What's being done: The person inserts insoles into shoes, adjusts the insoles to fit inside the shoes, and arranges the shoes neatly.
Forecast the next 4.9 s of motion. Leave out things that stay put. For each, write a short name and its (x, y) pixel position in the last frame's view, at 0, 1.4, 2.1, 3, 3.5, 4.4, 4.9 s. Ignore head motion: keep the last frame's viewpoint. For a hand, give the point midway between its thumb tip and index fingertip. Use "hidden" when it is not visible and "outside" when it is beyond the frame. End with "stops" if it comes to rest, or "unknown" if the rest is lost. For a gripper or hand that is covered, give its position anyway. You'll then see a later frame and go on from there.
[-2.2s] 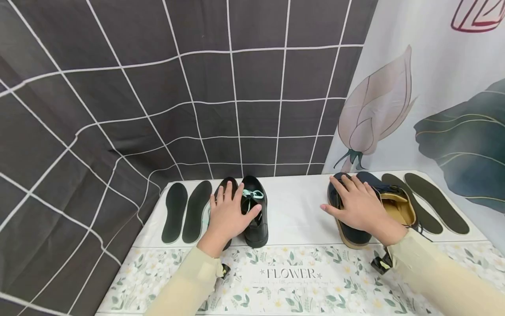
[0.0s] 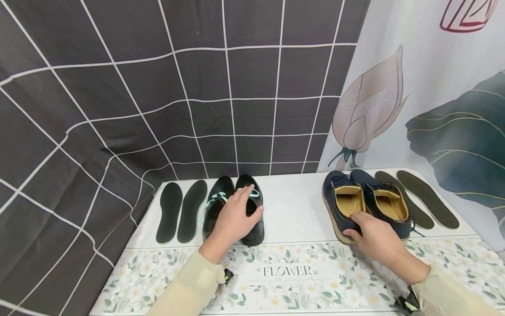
navy shoe with tan lining: (344, 205) (320, 208) (307, 220) (303, 229) stops
left hand: (261, 196) (294, 207) (297, 221) (295, 229) (290, 224) stops
right hand: (352, 229) (329, 245) (314, 264) (309, 271) stops

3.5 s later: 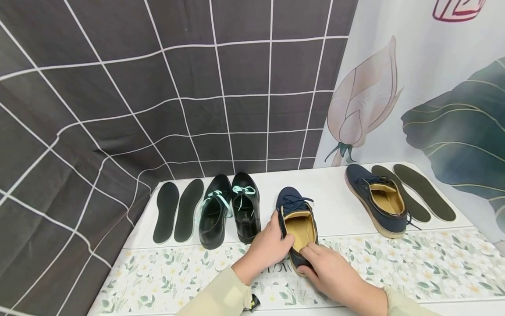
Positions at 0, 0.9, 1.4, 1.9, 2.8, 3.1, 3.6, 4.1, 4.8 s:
right hand: (302, 269) (303, 266) (303, 265) (302, 265) (323, 244) (355, 222) (386, 204) (414, 196) (429, 203)

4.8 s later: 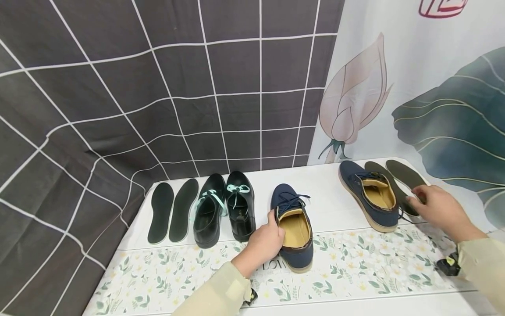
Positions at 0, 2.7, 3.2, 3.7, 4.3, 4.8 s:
dark olive insole: (411, 180) hidden (422, 196) (427, 199) (425, 189) (379, 195)

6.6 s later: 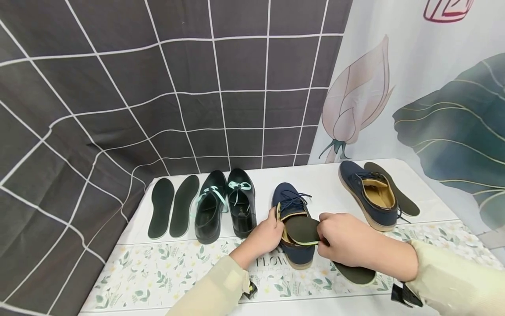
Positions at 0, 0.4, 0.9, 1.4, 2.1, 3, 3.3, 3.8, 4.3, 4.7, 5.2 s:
dark olive insole: (324, 245) (313, 246) (305, 244) (302, 239) (298, 230) (290, 225) (290, 225) (291, 226) (292, 226) (295, 229) (295, 229)
right hand: (330, 249) (318, 246) (306, 235) (301, 238) (314, 255) (301, 234) (298, 231) (298, 233) (294, 244) (300, 258) (296, 253)

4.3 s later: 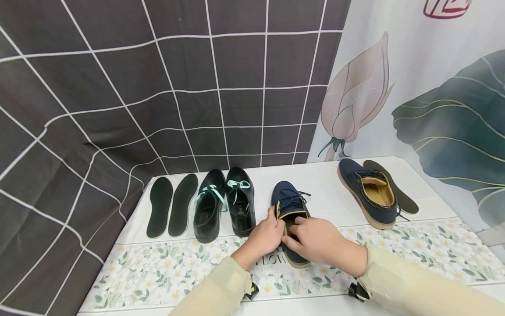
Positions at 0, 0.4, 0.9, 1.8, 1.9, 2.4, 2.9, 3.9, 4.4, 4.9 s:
navy shoe with tan lining: (291, 218) (293, 220) (293, 220) (293, 221) (293, 220) (292, 220) (301, 216) (332, 191) (336, 194) (337, 194)
dark olive insole: (291, 225) (294, 228) (295, 228) (292, 230) (292, 229) (293, 228) (302, 220) (334, 194) (339, 196) (339, 196)
right hand: (293, 242) (299, 257) (295, 252) (298, 253) (297, 253) (298, 256) (308, 251) (341, 220) (347, 216) (348, 217)

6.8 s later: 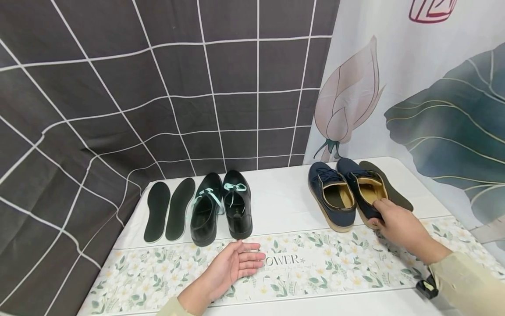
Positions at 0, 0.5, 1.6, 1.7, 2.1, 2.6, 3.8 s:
navy shoe with tan lining: (364, 190) (364, 190) (368, 171) (365, 170) (345, 179) (319, 193) (286, 223)
left hand: (254, 244) (253, 246) (255, 243) (255, 243) (257, 243) (262, 241) (288, 236)
right hand: (378, 219) (378, 220) (384, 210) (381, 211) (365, 220) (340, 239) (299, 272)

